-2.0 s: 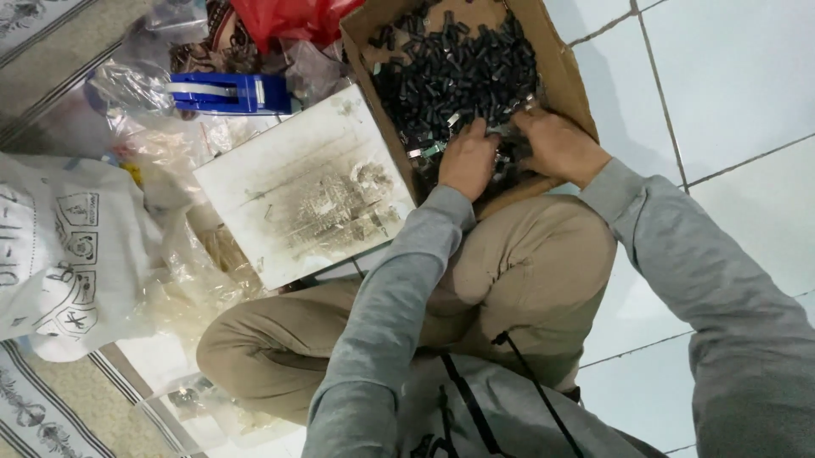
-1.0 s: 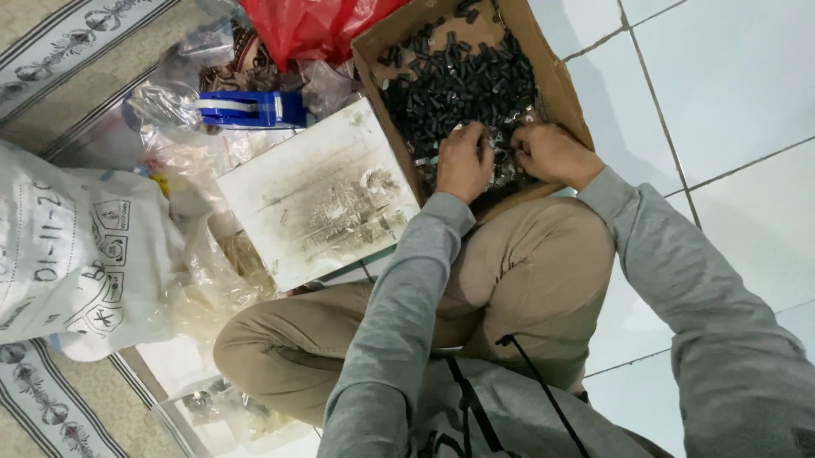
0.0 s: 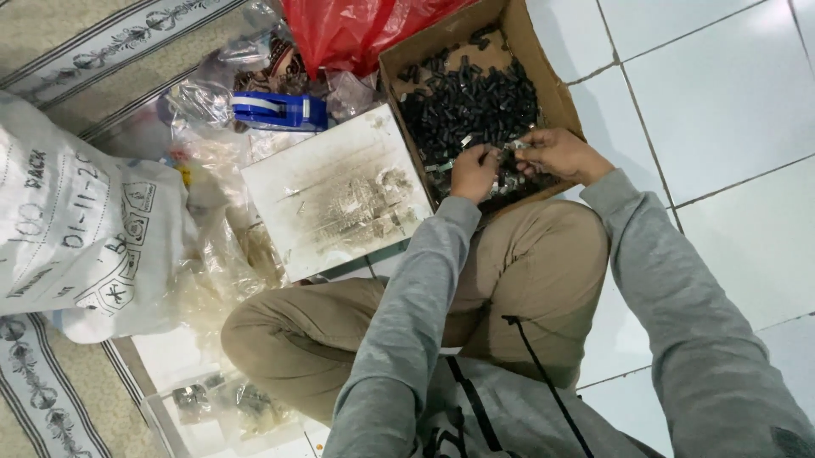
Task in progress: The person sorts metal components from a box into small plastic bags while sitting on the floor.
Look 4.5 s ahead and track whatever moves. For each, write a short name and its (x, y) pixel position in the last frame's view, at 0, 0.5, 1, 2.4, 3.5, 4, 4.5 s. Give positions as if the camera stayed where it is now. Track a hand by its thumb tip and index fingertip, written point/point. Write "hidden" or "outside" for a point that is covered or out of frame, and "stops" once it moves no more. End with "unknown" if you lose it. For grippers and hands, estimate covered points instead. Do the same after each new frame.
small bunch of silver metal plates: (512, 149) (427, 162) (341, 204) stops
larger bunch of silver metal plates: hidden hidden hidden hidden (517, 148) (501, 154) (498, 147)
left hand: (496, 152)/(496, 149) (415, 158)/(424, 154) (331, 199)/(312, 190) (491, 152)/(494, 148) (497, 143)/(496, 137) (493, 144)/(488, 146) (483, 139)/(486, 134)
right hand: (511, 153)/(514, 147) (423, 160)/(422, 147) (364, 196)/(364, 193) (521, 167)/(530, 145) (523, 154)/(530, 148) (509, 160)/(513, 154) (506, 158)/(502, 148)

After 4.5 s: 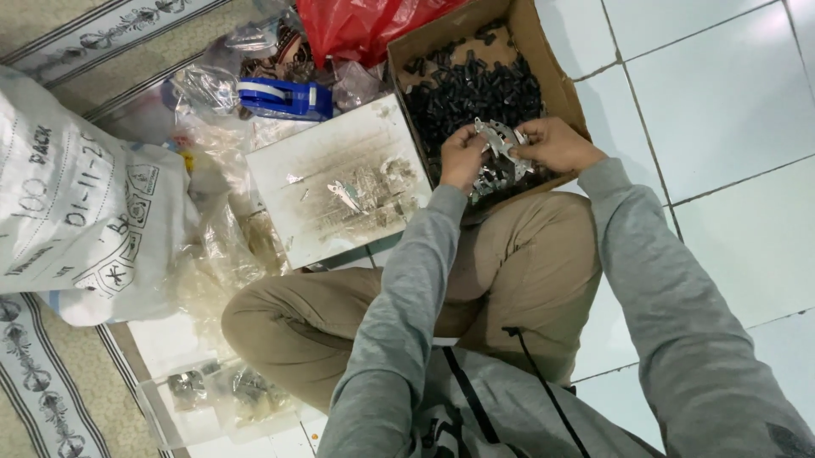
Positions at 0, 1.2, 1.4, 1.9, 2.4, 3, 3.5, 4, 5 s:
larger bunch of silver metal plates: (500, 142) (355, 185) (351, 187) (347, 202) (354, 191) stops
left hand: (486, 134)/(489, 128) (339, 186)/(330, 178) (332, 196)/(320, 186) (312, 213)/(308, 187) (354, 224)/(354, 220) (447, 193)/(449, 200) (495, 174)/(497, 162) (480, 138)/(483, 132) (468, 118)/(464, 122)
right hand: (509, 152)/(505, 142) (371, 185)/(361, 172) (370, 181)/(354, 169) (381, 181)/(354, 160) (448, 156)/(446, 145) (528, 147)/(531, 138) (521, 173)/(516, 155) (516, 150)/(514, 145) (519, 127)/(523, 131)

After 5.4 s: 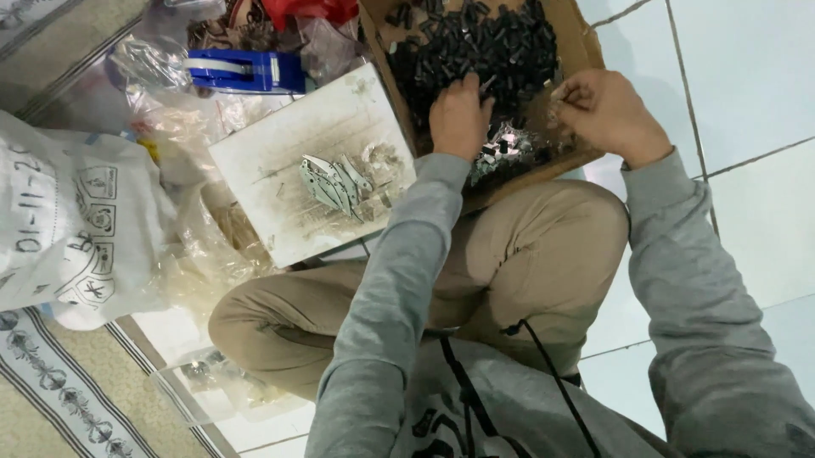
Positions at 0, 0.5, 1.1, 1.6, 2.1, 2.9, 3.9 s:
flat silver metal plate: (556, 107) (538, 101) hidden hidden hidden hidden hidden
left hand: (489, 101)/(475, 92) (493, 93)/(490, 71) (513, 132)/(518, 131) (499, 145)/(504, 130) (472, 91)/(480, 98) (507, 121)/(509, 118) (476, 125)/(477, 133)
right hand: (559, 107)/(556, 103) (533, 106)/(534, 104) (542, 142)/(546, 128) (537, 132)/(536, 126) (536, 105)/(538, 91) (533, 124)/(527, 114) (517, 136)/(513, 149)

